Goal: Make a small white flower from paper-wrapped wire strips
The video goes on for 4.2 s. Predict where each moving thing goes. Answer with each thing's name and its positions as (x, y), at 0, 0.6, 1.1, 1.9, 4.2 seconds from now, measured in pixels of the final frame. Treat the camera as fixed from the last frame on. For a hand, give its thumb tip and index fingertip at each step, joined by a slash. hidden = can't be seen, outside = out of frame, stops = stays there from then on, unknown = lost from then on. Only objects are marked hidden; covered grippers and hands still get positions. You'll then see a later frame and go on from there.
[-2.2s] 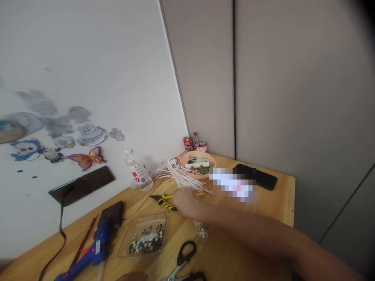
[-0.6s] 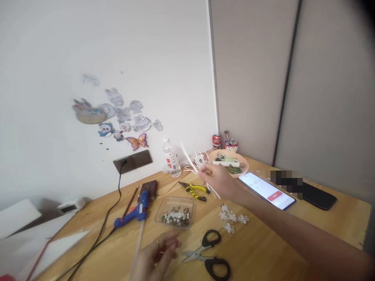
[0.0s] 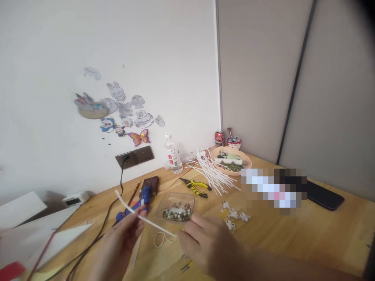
white paper-wrapped wire strip: (145, 219) (143, 243) (189, 249) (190, 276) outside
yellow craft knife: hidden (206, 267) (213, 214) (209, 237) outside
left hand: (137, 215)/(142, 208) (106, 217)/(109, 209) (181, 244)/(176, 240) (173, 245)/(179, 247) unknown
right hand: (190, 236)/(192, 249) (185, 261)/(189, 264) (191, 240)/(189, 215) (186, 261)/(184, 280) outside

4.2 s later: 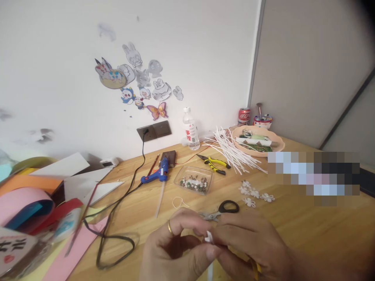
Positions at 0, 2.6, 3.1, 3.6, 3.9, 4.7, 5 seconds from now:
white paper-wrapped wire strip: (210, 254) (198, 253) (167, 238) (190, 206) (184, 213) (201, 229) (207, 230)
yellow craft knife: (255, 267) hidden (225, 256) (224, 231) (221, 223) (227, 237) (229, 228)
right hand: (216, 242)/(208, 246) (206, 264)/outside (196, 257)/(203, 271) (217, 213)/(216, 223) (221, 212)/(219, 220) (211, 226)/(219, 234) (213, 227)/(215, 236)

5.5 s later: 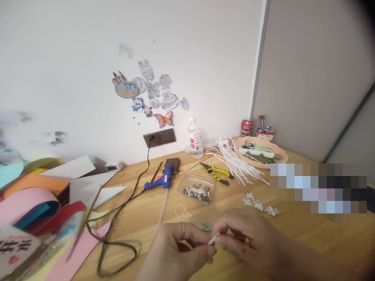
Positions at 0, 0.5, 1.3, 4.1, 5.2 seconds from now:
white paper-wrapped wire strip: (213, 240) (213, 237) (199, 236) (215, 239) (221, 240)
yellow craft knife: (246, 240) (244, 222) (200, 222) stops
left hand: (215, 248)/(214, 255) (216, 246)/(211, 246) (205, 224)/(200, 227) unknown
right hand: (218, 236)/(219, 244) (220, 230)/(216, 217) (215, 252)/(207, 249) (220, 265)/(223, 257) (226, 250)/(235, 265)

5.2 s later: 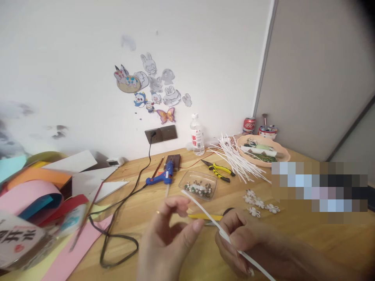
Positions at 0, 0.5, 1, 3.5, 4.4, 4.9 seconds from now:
white paper-wrapped wire strip: (224, 234) (216, 220) (222, 239) (224, 250) (211, 232) (212, 233)
left hand: (206, 221)/(198, 208) (209, 223)/(206, 231) (227, 248)/(219, 242) (229, 255)/(229, 264) (212, 224)/(212, 224) (216, 223)/(215, 230)
right hand: (230, 244)/(238, 258) (219, 223)/(217, 228) (219, 234)/(219, 242) (228, 243)/(216, 241) (228, 254)/(219, 248) (235, 244)/(219, 241)

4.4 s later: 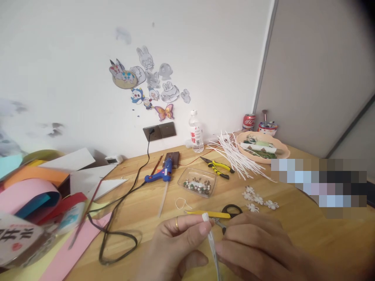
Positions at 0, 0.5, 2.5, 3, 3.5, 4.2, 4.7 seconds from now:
white paper-wrapped wire strip: (209, 230) (210, 232) (221, 243) (225, 247) (214, 233) (215, 229) (224, 250)
left hand: (210, 222)/(210, 222) (214, 221)/(212, 228) (230, 238)/(222, 242) (237, 244)/(227, 252) (222, 225)/(216, 230) (174, 188)/(184, 187) (224, 249)/(230, 271)
right hand: (226, 252)/(216, 247) (233, 242)/(217, 240) (225, 257)/(229, 254) (230, 263)/(233, 259) (219, 247)/(220, 235) (226, 234)/(223, 231) (231, 255)/(224, 250)

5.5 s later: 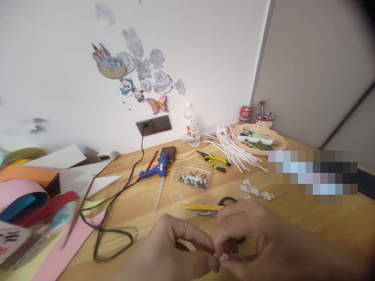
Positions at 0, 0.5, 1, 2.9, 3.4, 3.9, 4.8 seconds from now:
white paper-wrapped wire strip: (224, 257) (210, 234) (209, 224) (210, 232) (213, 232) (212, 231) (212, 235)
left hand: (217, 263)/(224, 265) (217, 239)/(216, 238) (213, 228)/(216, 231) unknown
right hand: (227, 252)/(226, 268) (222, 225)/(220, 230) (222, 212)/(216, 215) (212, 231)/(212, 224) (217, 230)/(213, 230) (221, 232)/(222, 239) (218, 231)/(205, 229)

